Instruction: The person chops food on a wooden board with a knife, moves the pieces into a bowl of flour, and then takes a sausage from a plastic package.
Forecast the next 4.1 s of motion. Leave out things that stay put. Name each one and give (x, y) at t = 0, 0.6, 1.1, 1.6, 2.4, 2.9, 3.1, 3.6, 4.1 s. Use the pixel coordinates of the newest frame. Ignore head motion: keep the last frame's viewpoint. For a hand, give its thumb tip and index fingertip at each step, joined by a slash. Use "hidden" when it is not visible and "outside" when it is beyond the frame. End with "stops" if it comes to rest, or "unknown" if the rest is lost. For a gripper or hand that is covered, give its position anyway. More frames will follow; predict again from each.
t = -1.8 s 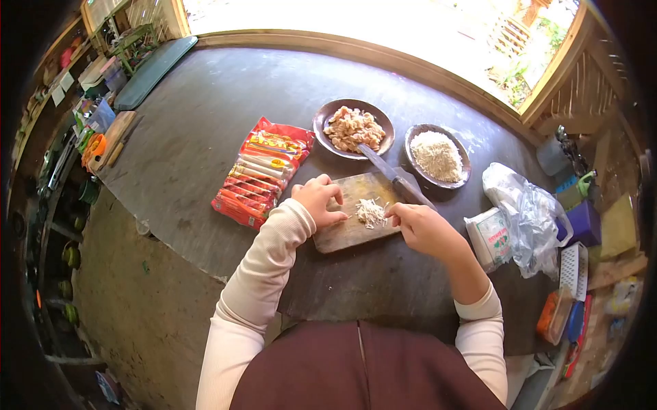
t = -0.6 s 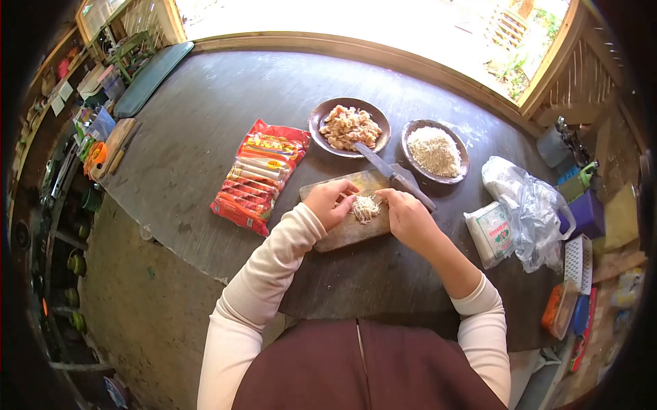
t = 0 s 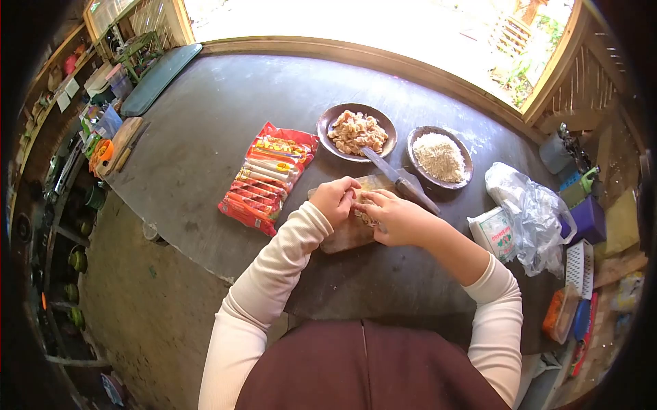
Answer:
right hand: (379, 228)/(358, 206) (384, 225)/(365, 215) (381, 219)/(371, 212) (388, 199)/(379, 196) (458, 137)/(451, 135) (456, 136)/(450, 133) (453, 135)/(447, 130) (390, 216)/(380, 205) (394, 221)/(380, 204)

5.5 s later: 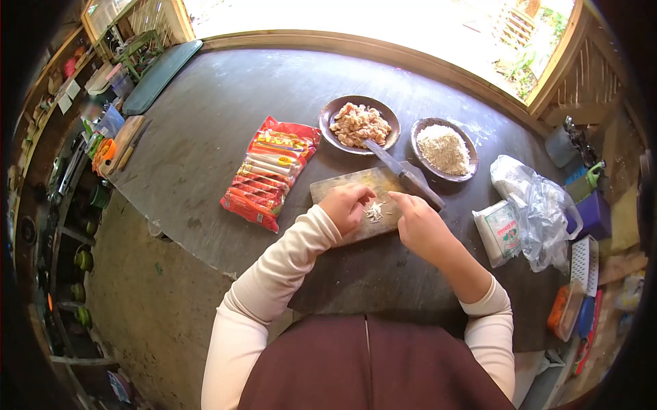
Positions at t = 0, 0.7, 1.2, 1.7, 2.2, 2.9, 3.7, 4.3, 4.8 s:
bunch of chopped white food shreds: (375, 211) (374, 210) (369, 215) (370, 217) (407, 167) (444, 130) hidden hidden hidden
left hand: (359, 202)/(370, 196) (362, 205)/(368, 199) (353, 191)/(359, 182) (351, 188)/(357, 179) (353, 186)/(355, 179) (356, 188)/(357, 181) (355, 186)/(360, 178) (356, 190)/(363, 183) (354, 190)/(358, 171)
right hand: (402, 221)/(391, 198) (393, 228)/(381, 194) (380, 224)/(365, 205) (385, 227)/(372, 221) (411, 170)/(408, 168) (446, 130)/(444, 129) (395, 224)/(378, 218) (392, 220)/(386, 212) (384, 226)/(376, 223)

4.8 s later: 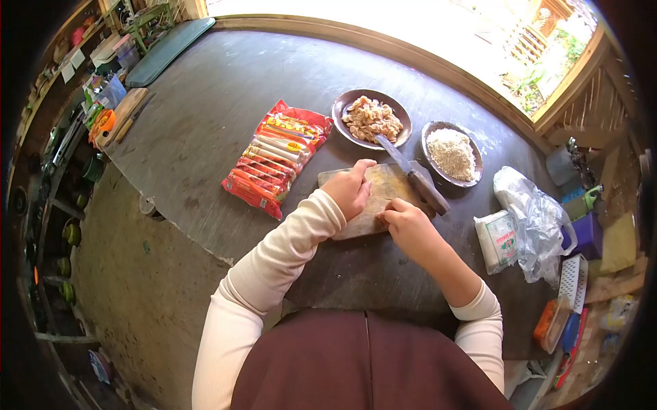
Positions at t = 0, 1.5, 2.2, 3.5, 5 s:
right hand: (392, 223)/(384, 220) (450, 161)/(448, 136) (463, 137)/(462, 129) (470, 148)/(464, 132) (465, 143)/(469, 130)

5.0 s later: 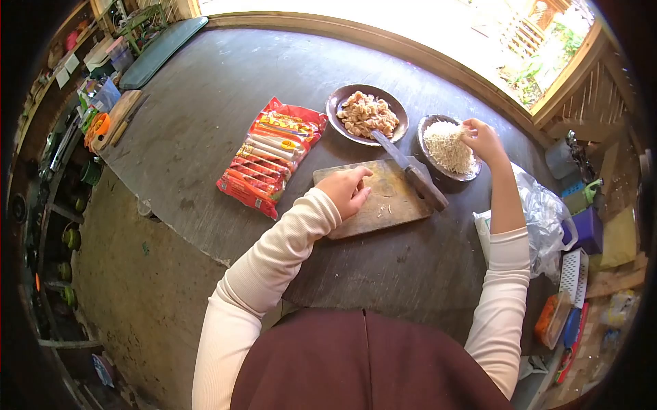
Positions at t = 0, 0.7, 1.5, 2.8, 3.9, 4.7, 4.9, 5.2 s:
left hand: (367, 190)/(368, 174) (368, 192)/(369, 179) (369, 192)/(368, 179) (369, 192)/(368, 180) (369, 193)/(369, 182) (370, 196)/(370, 183) (370, 193)/(371, 183) (337, 156)/(339, 152)
right hand: (463, 137)/(467, 124) (450, 144)/(447, 130) (460, 146)/(460, 134) (465, 130)/(463, 128) (468, 130)/(465, 128) (433, 161)/(428, 142) (396, 162)/(394, 137) (343, 142)/(336, 127)

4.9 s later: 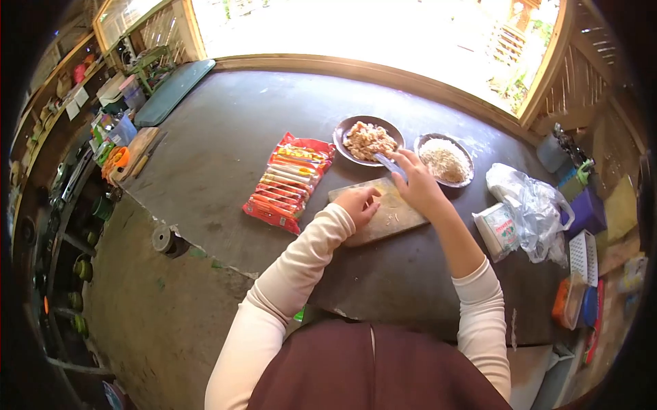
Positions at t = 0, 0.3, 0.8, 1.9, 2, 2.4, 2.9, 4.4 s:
pale sausage stick: hidden hidden hidden hidden hidden (286, 152) (305, 143) (376, 197)
left hand: (378, 203)/(377, 195) (347, 175)/(349, 172) (261, 164)/(256, 161) (277, 153)/(277, 158) (275, 153)/(277, 158) (277, 157)/(278, 166) (277, 163)/(272, 167) (368, 188)/(378, 192)
right hand: (396, 174)/(392, 154) (351, 162)/(344, 151) (295, 152)/(295, 154) (270, 154)/(283, 151) (269, 156)/(283, 151) (270, 147)/(280, 142) (301, 130)/(303, 120) (392, 221)/(391, 209)

